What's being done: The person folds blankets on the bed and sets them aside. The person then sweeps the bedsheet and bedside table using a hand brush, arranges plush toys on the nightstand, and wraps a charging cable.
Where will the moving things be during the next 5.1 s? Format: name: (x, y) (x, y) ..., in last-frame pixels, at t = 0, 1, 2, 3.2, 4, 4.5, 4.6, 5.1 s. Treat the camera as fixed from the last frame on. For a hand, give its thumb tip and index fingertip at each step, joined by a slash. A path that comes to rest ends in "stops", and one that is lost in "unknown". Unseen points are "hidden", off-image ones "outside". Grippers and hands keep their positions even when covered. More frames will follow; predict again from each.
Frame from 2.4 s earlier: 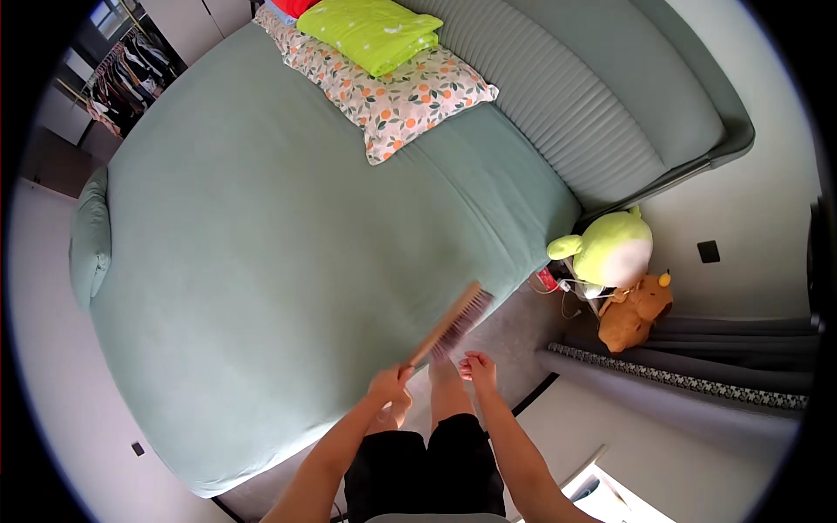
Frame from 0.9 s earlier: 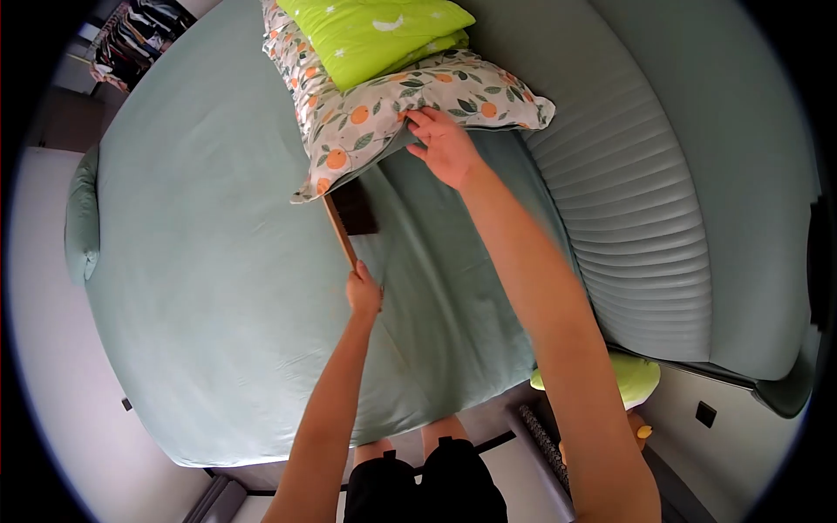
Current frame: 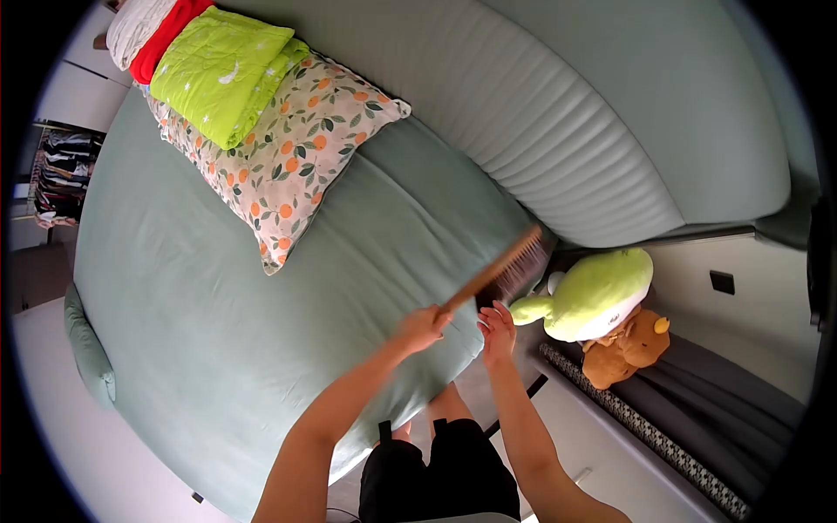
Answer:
wooden hand brush: (497, 272) (421, 322) (530, 270) (377, 257) (594, 364) (600, 277) (624, 315) (588, 296)
green and white plush doll: (595, 295) (595, 295) (608, 307) (347, 226) (378, 231) stops
brown capybara plush: (625, 346) (625, 346) (631, 369) (498, 250) (511, 253) stops
left hand: (445, 311)/(432, 314) (416, 385)/(413, 401) (583, 347)/(575, 351) (380, 377)/(384, 374) (583, 381)/(576, 374) (605, 323)/(595, 327) (623, 350)/(612, 350) (579, 329)/(570, 324)
right hand: (492, 314)/(494, 303) (507, 423)/(507, 413) (625, 388)/(629, 392) (497, 335)/(498, 325) (618, 414)/(618, 411) (618, 417)/(618, 414) (617, 419)/(617, 416) (608, 414)/(609, 410)

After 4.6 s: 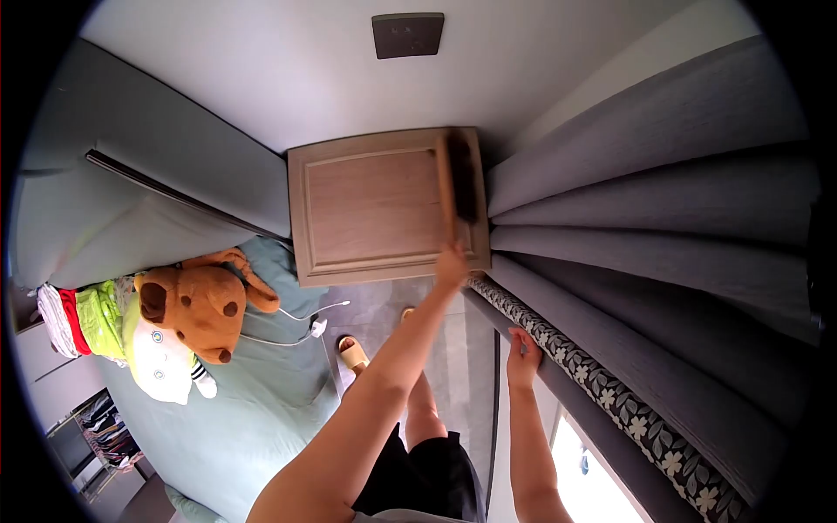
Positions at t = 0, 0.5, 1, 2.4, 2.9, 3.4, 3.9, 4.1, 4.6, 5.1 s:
wooden hand brush: (455, 190) (353, 232) (351, 261) (230, 405) stops
green and white plush doll: (160, 356) (160, 356) (160, 356) (157, 346) (168, 336) (320, 195) (345, 172) stops
brown capybara plush: (196, 307) (196, 307) (196, 307) (190, 312) (324, 313) (495, 174) (462, 162) (461, 171) stops
white charging cable with plug: (305, 329) (305, 329) (305, 329) (305, 329) (305, 329) (305, 329) (305, 329) (305, 329) (362, 318) (372, 300)
left hand: (460, 240)/(452, 250) (322, 292)/(313, 294) (330, 335)/(324, 337) (162, 390)/(144, 395) (147, 386)/(138, 379) (230, 224)/(220, 211) (302, 190)/(277, 159) (278, 273)/(268, 257) (346, 368)/(346, 360) (359, 340)/(359, 333)
right hand: (516, 337)/(512, 333) (492, 340)/(487, 335) (460, 350)/(454, 347) (201, 330)/(201, 294) (345, 356)/(364, 335) (475, 228)/(495, 212) (467, 205)/(486, 189) (432, 280)/(438, 259) (388, 332)/(387, 325) (359, 313)/(360, 309)

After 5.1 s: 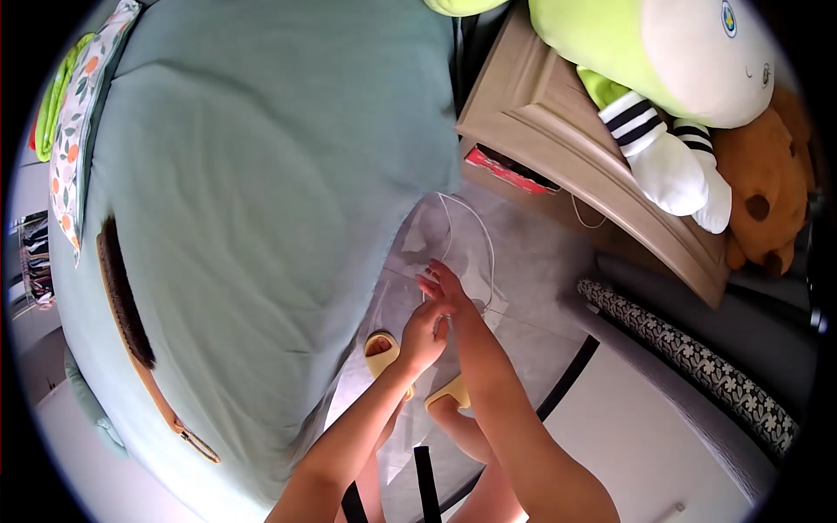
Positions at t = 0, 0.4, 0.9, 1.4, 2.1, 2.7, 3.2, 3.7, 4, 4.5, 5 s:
white charging cable with plug: (471, 255) (464, 294) outside hidden hidden hidden hidden hidden hidden hidden hidden
left hand: (443, 319)/(452, 308) (452, 365)/(455, 368) outside unknown
right hand: (432, 265)/(431, 259) (481, 339)/(476, 341) outside unknown

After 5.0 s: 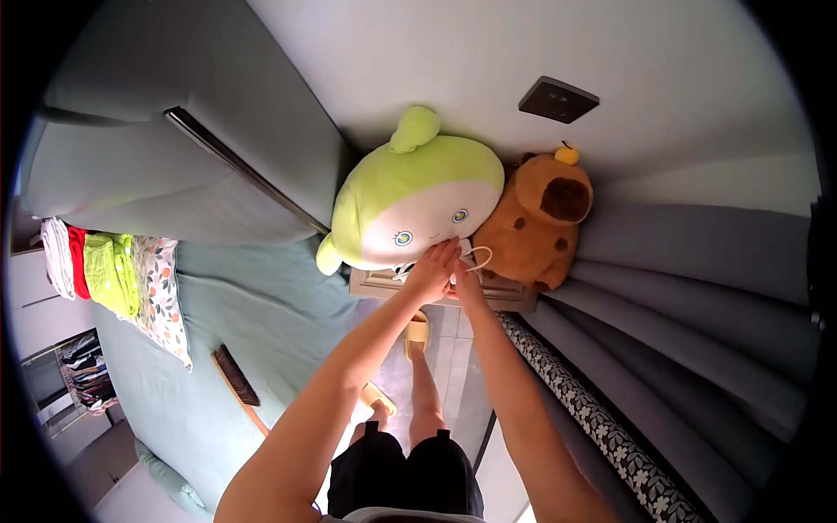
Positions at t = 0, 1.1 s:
wooden hand brush: (239, 386) (256, 372)
white charging cable with plug: (467, 259) (320, 351)
left hand: (450, 278)/(460, 247) (265, 421)/(266, 423)
right hand: (454, 262)/(448, 264) (276, 419)/(277, 416)

